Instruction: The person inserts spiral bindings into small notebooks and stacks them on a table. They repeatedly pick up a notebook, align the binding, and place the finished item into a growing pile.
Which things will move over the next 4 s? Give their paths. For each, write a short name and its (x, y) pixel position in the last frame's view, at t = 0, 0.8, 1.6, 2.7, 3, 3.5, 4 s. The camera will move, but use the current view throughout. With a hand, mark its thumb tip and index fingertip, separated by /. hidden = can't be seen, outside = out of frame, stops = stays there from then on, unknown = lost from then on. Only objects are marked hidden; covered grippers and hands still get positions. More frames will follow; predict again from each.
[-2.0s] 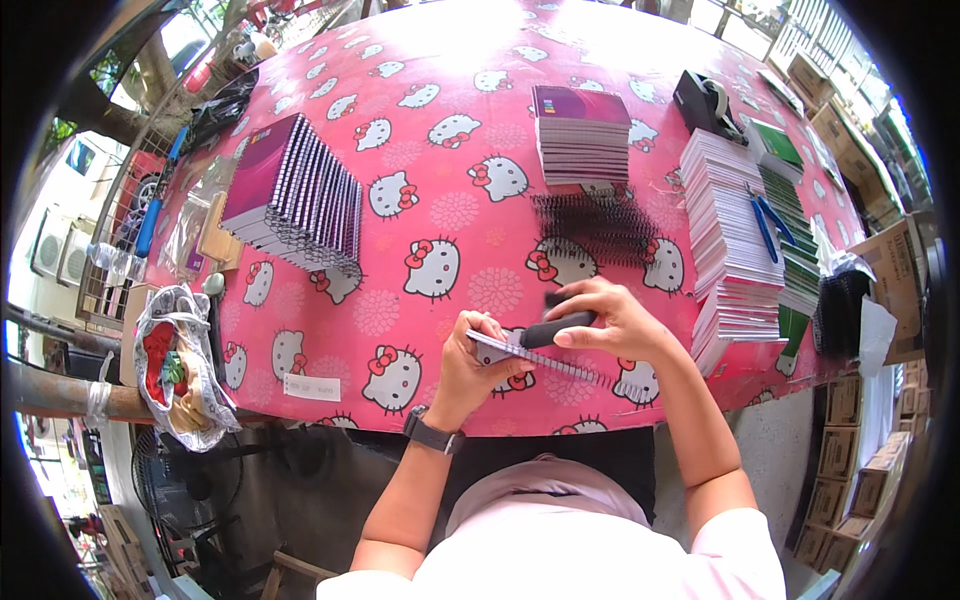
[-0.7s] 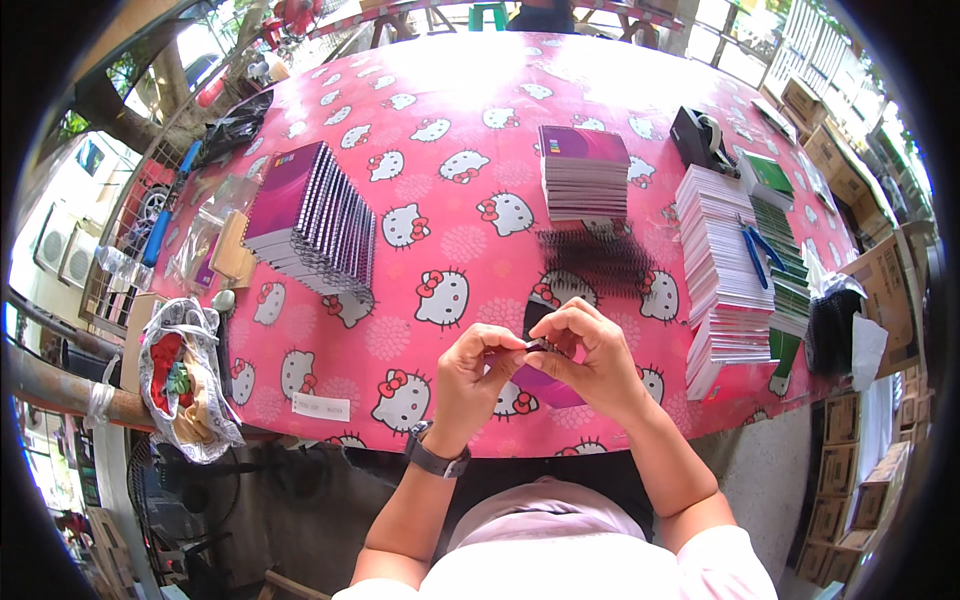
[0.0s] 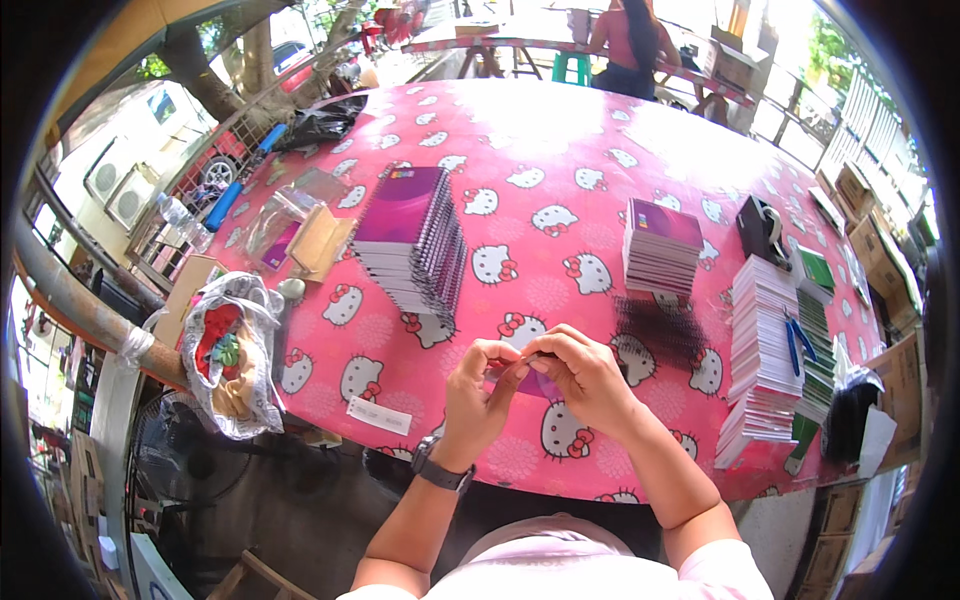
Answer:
small purple notebook: (530, 378) (397, 202) stops
small purple notebook: (665, 223) (665, 223) (659, 223) (599, 428) (584, 418) stops
black spiral coil: (531, 357) (367, 198) (367, 198) hidden hidden hidden hidden
black spiral coil: hidden hidden hidden hidden (643, 347) (639, 364) (655, 424)
left hand: (528, 368)/(513, 356) (386, 210)/(367, 189) (492, 290)/(487, 260) (584, 433)/(612, 421) (584, 429)/(605, 409) (592, 432)/(610, 410) (603, 431)/(605, 416)
right hand: (535, 364)/(531, 347) (637, 364)/(635, 336) (680, 226)/(687, 237) (630, 433)/(633, 417) (629, 364)/(638, 354) (632, 378)/(638, 341) (642, 431)/(641, 417)

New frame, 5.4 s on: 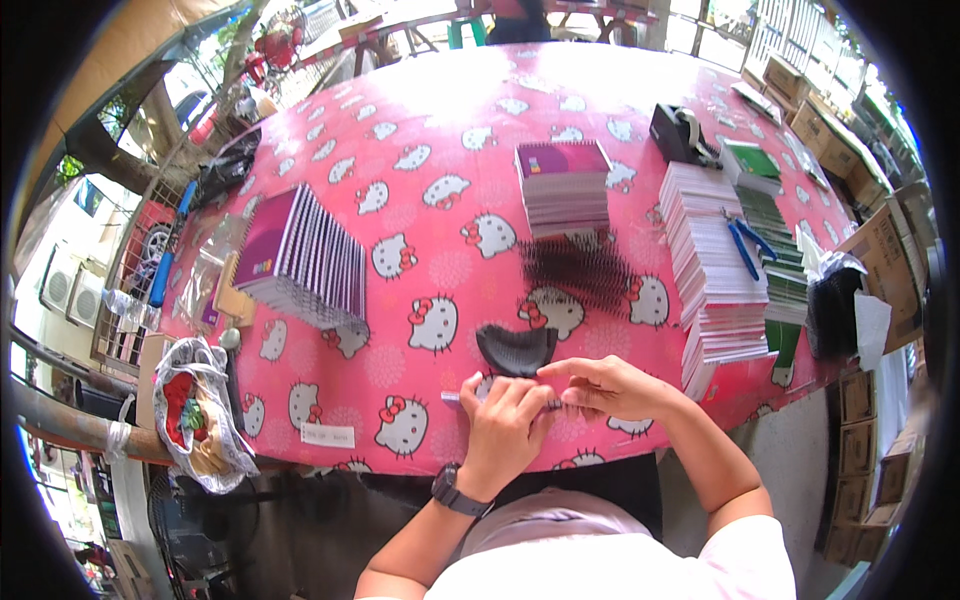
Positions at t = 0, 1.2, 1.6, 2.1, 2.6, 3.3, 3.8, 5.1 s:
black curved rubber pad: (516, 349) (578, 374) (555, 388) (543, 381) (531, 374) (515, 360) (535, 333) (535, 333)
small purple notebook: (502, 400) (497, 414) (498, 410) (509, 412) (516, 406) (522, 405) (510, 386) (490, 399)
black spiral coil: (585, 405) (594, 417) (580, 426) (567, 419) (539, 411) (531, 403) (520, 375) (494, 389)
left hand: (553, 413)/(547, 397) (532, 421)/(521, 407) (530, 419)/(518, 387) (529, 415)/(479, 362) (522, 415)/(481, 392) (520, 408)/(482, 386) (494, 378)/(490, 365) (479, 391)/(473, 384)
right hand: (563, 400)/(544, 364) (601, 386)/(564, 375) (566, 412)/(551, 390) (553, 399)/(541, 375) (544, 398)/(528, 376) (528, 385)/(518, 354) (511, 387)/(511, 366) (477, 405)/(482, 379)

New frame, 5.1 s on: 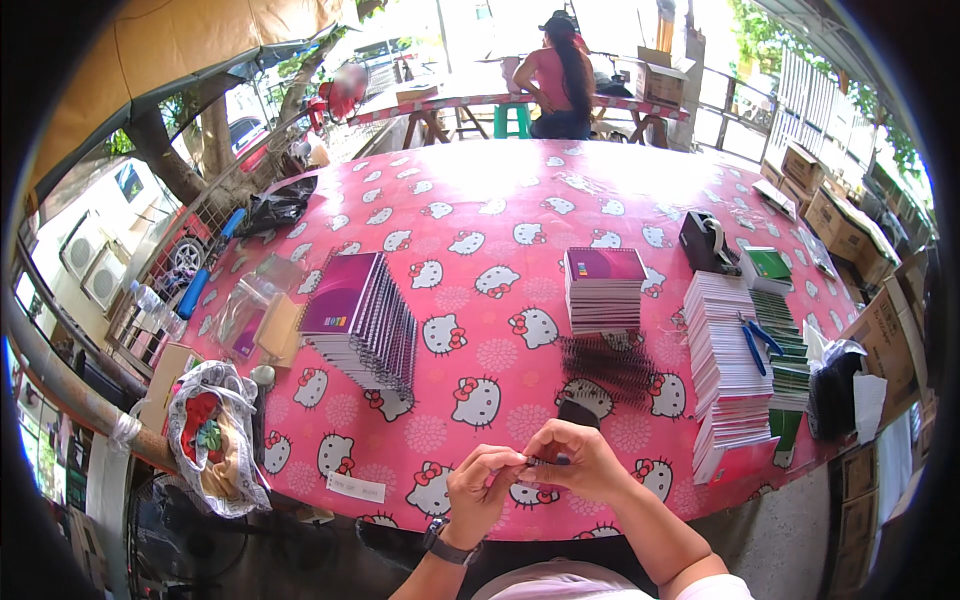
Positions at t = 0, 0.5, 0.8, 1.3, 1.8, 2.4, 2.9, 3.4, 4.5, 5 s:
small purple notebook: (535, 469) (544, 495) (514, 476) (364, 326) (345, 286) stops
small purple notebook: (605, 265) (605, 265) (605, 265) (605, 265) (605, 265) (605, 265) (605, 265) (617, 259) (566, 492) (565, 488)
black spiral coil: (542, 460) (540, 464) (516, 461) (407, 320) (374, 284) (368, 291) stops
left hand: (520, 464)/(517, 457) (517, 466)/(514, 462) (513, 463)/(494, 443) (382, 356)/(357, 320) (299, 292)/(314, 288) (298, 303)/(310, 293) (282, 404)/(278, 386) (434, 447)/(414, 421) (555, 496)/(578, 482) (558, 487)/(580, 471)
right hand: (520, 475)/(527, 452) (522, 474)/(528, 458) (512, 472)/(514, 456) (392, 247)/(394, 245) (372, 233)/(365, 242) (369, 251)/(363, 249) (563, 251)/(563, 247) (636, 271)/(648, 271) (606, 394)/(605, 386) (607, 374)/(608, 364)

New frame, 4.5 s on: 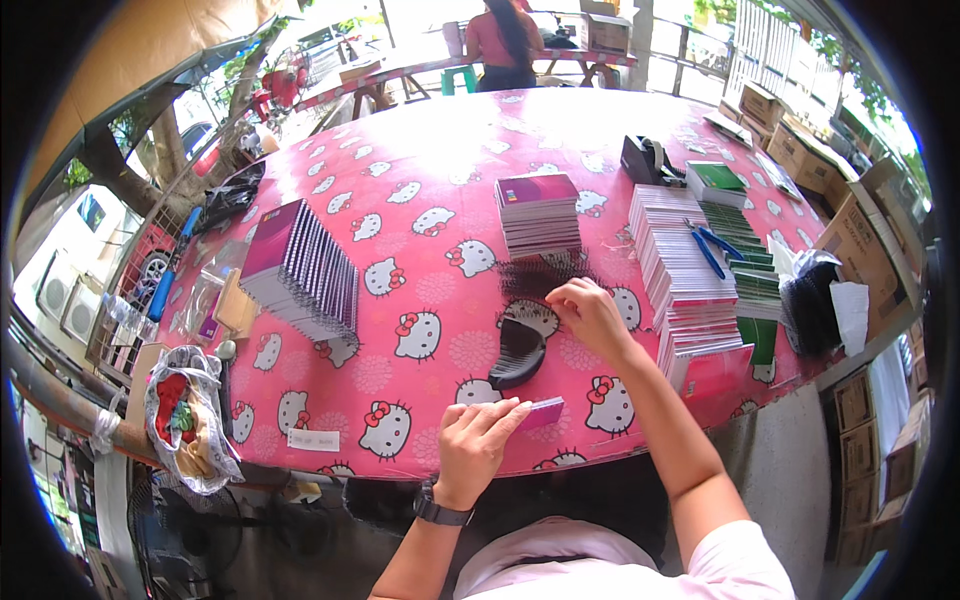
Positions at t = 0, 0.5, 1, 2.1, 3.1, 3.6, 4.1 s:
black spiral coil: hidden (548, 283) (594, 293) (598, 388) (592, 404) (591, 407) (581, 408)
left hand: (505, 422)/(525, 403) (505, 411)/(524, 390) (509, 409)/(533, 378) (538, 408)/(544, 391) (551, 415)/(543, 400) (550, 416)/(546, 401) (549, 423)/(543, 384)
right hand: (551, 314)/(548, 306) (550, 295)/(549, 285) (596, 320)/(590, 305) (586, 398)/(575, 387) (580, 409)/(572, 395) (576, 412)/(581, 397) (561, 417)/(556, 392)

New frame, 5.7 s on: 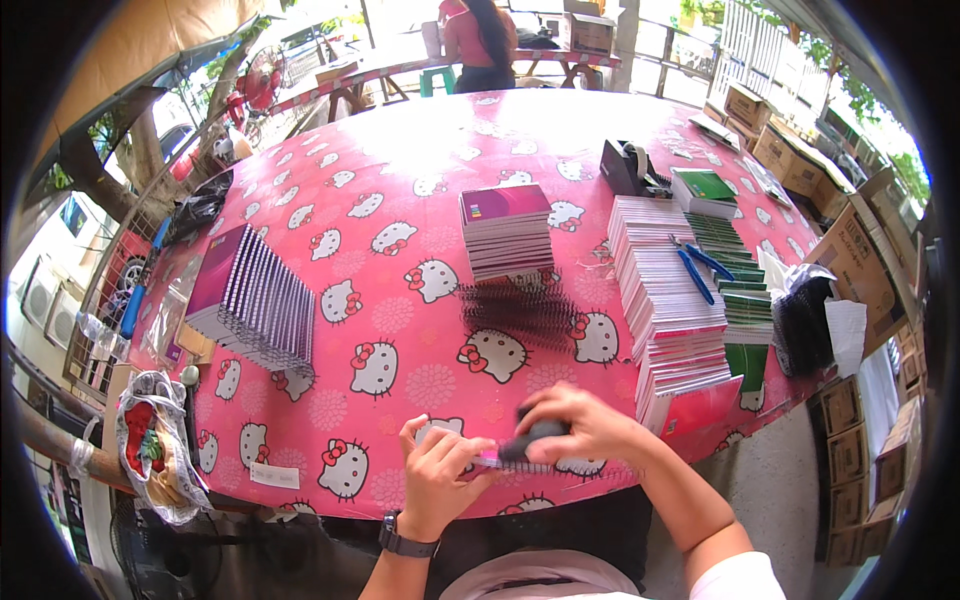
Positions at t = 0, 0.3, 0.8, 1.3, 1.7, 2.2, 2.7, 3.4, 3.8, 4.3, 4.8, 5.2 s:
black curved rubber pad: (533, 439) (560, 417) (538, 453) (531, 446) (539, 444) (539, 438) (548, 473) (542, 444) (519, 434) (519, 403) stops
small purple notebook: (487, 454) (496, 457) (494, 469) (483, 455) (491, 458) (500, 433) (495, 456) (507, 469) (508, 469) (512, 463) (497, 449) (484, 458)
black spiral coil: (558, 468) (560, 478) (565, 482) (552, 476) (571, 471) (563, 439) (556, 468) (562, 480) (537, 477) (515, 466) (496, 435) (478, 434)
left hand: (497, 468)/(490, 446) (487, 477)/(485, 463) (485, 471)/(486, 458) (494, 456)/(450, 406) (489, 467)/(467, 443) (494, 426)/(481, 416) (490, 459)/(471, 439) (496, 473)/(470, 455) (499, 477)/(470, 454) (495, 461)/(475, 446) (470, 435)/(465, 419) (465, 438)/(462, 425)
right hand: (546, 461)/(527, 436) (596, 409)/(549, 418) (549, 465)/(528, 446) (553, 453)/(521, 444) (554, 452)/(522, 437) (535, 486)/(529, 438) (554, 524)/(539, 472) (549, 456)/(528, 437) (525, 454)/(513, 430) (513, 434)/(518, 383) (484, 439)/(483, 418) (471, 443)/(477, 420)

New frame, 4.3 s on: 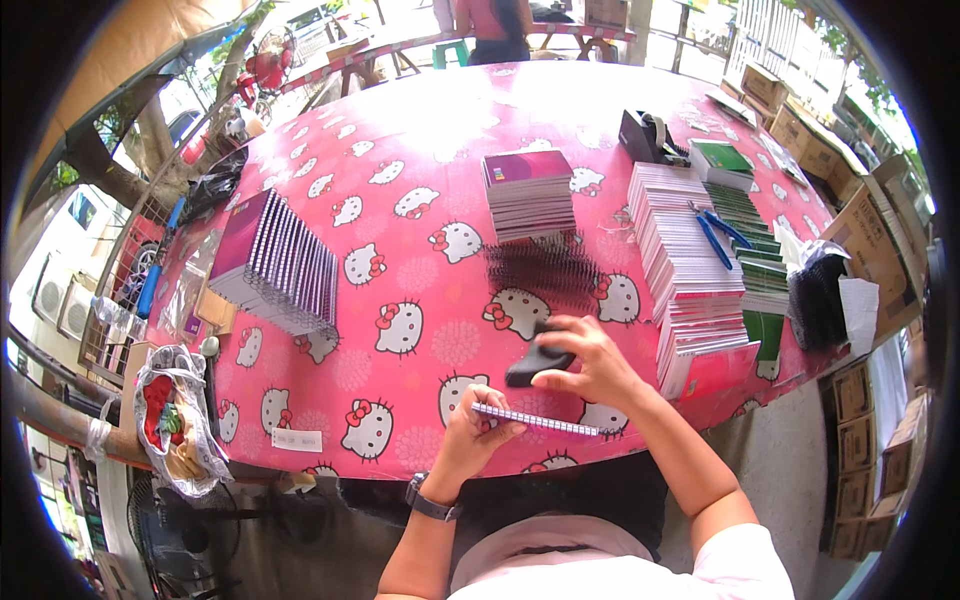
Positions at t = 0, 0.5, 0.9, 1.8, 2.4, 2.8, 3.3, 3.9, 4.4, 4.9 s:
small purple notebook: (534, 420) (522, 400) (510, 409) (401, 417) (231, 243) (231, 234) stops
black spiral coil: (537, 421) (521, 384) (505, 382) (368, 373) (202, 250) (203, 240) (203, 240) hidden hidden hidden
left hand: (516, 419)/(496, 404) (493, 390)/(489, 374) (489, 393)/(486, 380) (392, 378)/(380, 368) (214, 272)/(205, 264) (255, 266)/(246, 253) (380, 242)/(367, 216) (440, 167)/(468, 205) (478, 184)/(479, 225) (472, 165)/(487, 217)
right hand: (535, 391)/(539, 341) (509, 392)/(508, 370) (496, 396)/(501, 372) (383, 383)/(392, 363) (393, 249)/(395, 215) (533, 191)/(536, 175) (538, 169)/(560, 180) (530, 174)/(534, 190) (521, 193)/(539, 197) (534, 179)/(540, 190)

